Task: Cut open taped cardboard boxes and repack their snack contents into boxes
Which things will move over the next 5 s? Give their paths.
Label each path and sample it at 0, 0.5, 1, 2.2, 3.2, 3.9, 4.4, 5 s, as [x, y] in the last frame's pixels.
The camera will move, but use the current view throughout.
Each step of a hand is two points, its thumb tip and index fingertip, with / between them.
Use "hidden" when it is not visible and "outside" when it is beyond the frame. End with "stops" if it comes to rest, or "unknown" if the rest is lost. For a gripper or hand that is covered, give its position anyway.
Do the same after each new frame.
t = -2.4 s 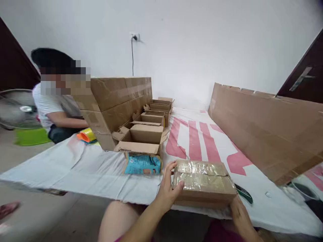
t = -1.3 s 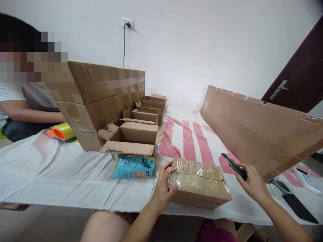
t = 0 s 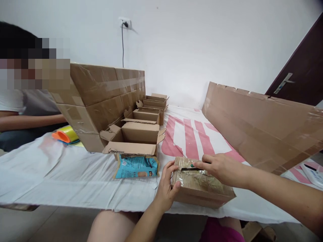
green utility knife: [196, 169] [196, 168] [208, 169] [256, 176] [240, 199] stops
small blue-edged sticker: hidden hidden hidden hidden [152, 165] [216, 222] [268, 193] [268, 194]
left hand: [179, 181]/[178, 168] [179, 180]/[178, 168] [179, 180]/[178, 167] [178, 180]/[176, 163] [155, 168]/[155, 168] [204, 227]/[210, 230] [182, 200]/[188, 201] [171, 183]/[168, 175]
right hand: [210, 168]/[194, 166] [210, 167]/[192, 167] [219, 171]/[203, 169] [261, 181]/[251, 167] [238, 202]/[236, 193] [214, 219]/[215, 227] [265, 190]/[267, 190] [266, 190]/[267, 192]

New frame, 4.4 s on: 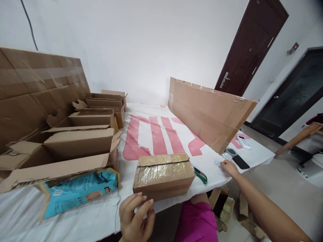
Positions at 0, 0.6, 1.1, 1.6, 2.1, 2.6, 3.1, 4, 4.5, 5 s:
left hand: [147, 203]/[152, 203] [131, 192]/[127, 185] [136, 189]/[135, 177] [128, 197]/[141, 191] [137, 192]/[138, 188] [138, 192]/[139, 189] [138, 192]/[139, 189] [144, 196]/[134, 169] [146, 200]/[135, 168] [144, 199]/[115, 175]
right hand: [219, 163]/[220, 162] [219, 162]/[220, 163] [192, 178]/[190, 164] [197, 187]/[193, 189] [176, 190]/[177, 181] [187, 168]/[183, 169] [186, 169]/[186, 153] [183, 174]/[179, 151] [158, 210]/[145, 177] [134, 219]/[127, 175]

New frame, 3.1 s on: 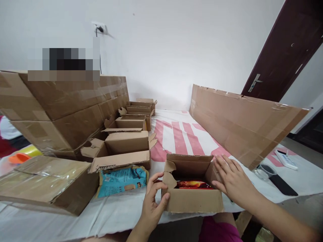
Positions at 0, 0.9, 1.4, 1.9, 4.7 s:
red snack packet: [192, 184] [192, 184] hidden hidden [229, 157]
left hand: [166, 193]/[166, 190] [171, 198]/[162, 170] [173, 202]/[162, 170] [171, 201]/[148, 173] unknown
right hand: [212, 180]/[212, 163] [208, 185]/[203, 159] [185, 215]/[172, 180] [165, 218]/[157, 175] [245, 164]/[240, 157]

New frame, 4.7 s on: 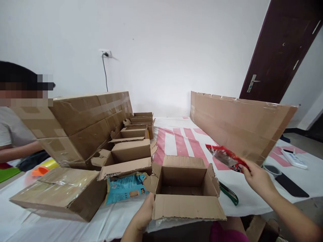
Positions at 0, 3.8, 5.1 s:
red snack packet: [227, 158] [226, 176] [183, 151]
right hand: [243, 165]/[239, 158] [240, 175]/[239, 173] [191, 146]/[190, 145]

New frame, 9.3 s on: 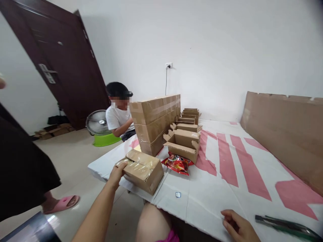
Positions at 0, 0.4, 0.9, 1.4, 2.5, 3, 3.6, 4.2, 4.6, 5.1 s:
green utility knife: [288, 227] [288, 227] [288, 227] [288, 227] [288, 227] [288, 227] [288, 227] [293, 222] [284, 220] [239, 182]
taped cardboard box: [142, 170] [183, 198] [253, 211] [230, 203] [227, 199] stops
small blue-edged sticker: [178, 195] [178, 195] [178, 195] [188, 198] outside outside outside outside outside hidden
left hand: [128, 161]/[129, 161] [162, 185]/[159, 186] [224, 222]/[209, 194] [183, 196]/[186, 194] outside unknown
right hand: [223, 220]/[220, 216] outside/[208, 212] outside/[285, 234] outside/[266, 226] outside outside outside [310, 236]/[303, 227] [294, 230]/[286, 217] [256, 195]/[247, 183]

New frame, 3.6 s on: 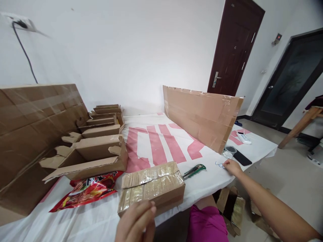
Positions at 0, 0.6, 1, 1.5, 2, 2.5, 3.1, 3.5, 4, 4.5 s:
green utility knife: [194, 171] [192, 171] [189, 173] [146, 177] [123, 191] [141, 186] [149, 178] [154, 177] [156, 180] [172, 167]
taped cardboard box: [151, 189] [151, 189] [151, 189] [151, 193] [151, 195] [156, 193] [164, 188] stops
left hand: [144, 212]/[149, 207] [110, 189]/[108, 191] [110, 195]/[112, 195] [118, 197]/[122, 190] [121, 199]/[126, 185] [128, 198]/[131, 187] [154, 210]/[140, 180] [154, 210]/[145, 182] [153, 209]/[145, 182] [152, 207]/[145, 180]
right hand: [222, 164]/[224, 164] [201, 170]/[198, 167] [196, 171]/[192, 167] [172, 170]/[166, 164] [158, 181]/[146, 177] [173, 177]/[159, 174] [177, 171]/[166, 169] [180, 170]/[170, 168] [179, 173]/[170, 169] [190, 163]/[182, 160]

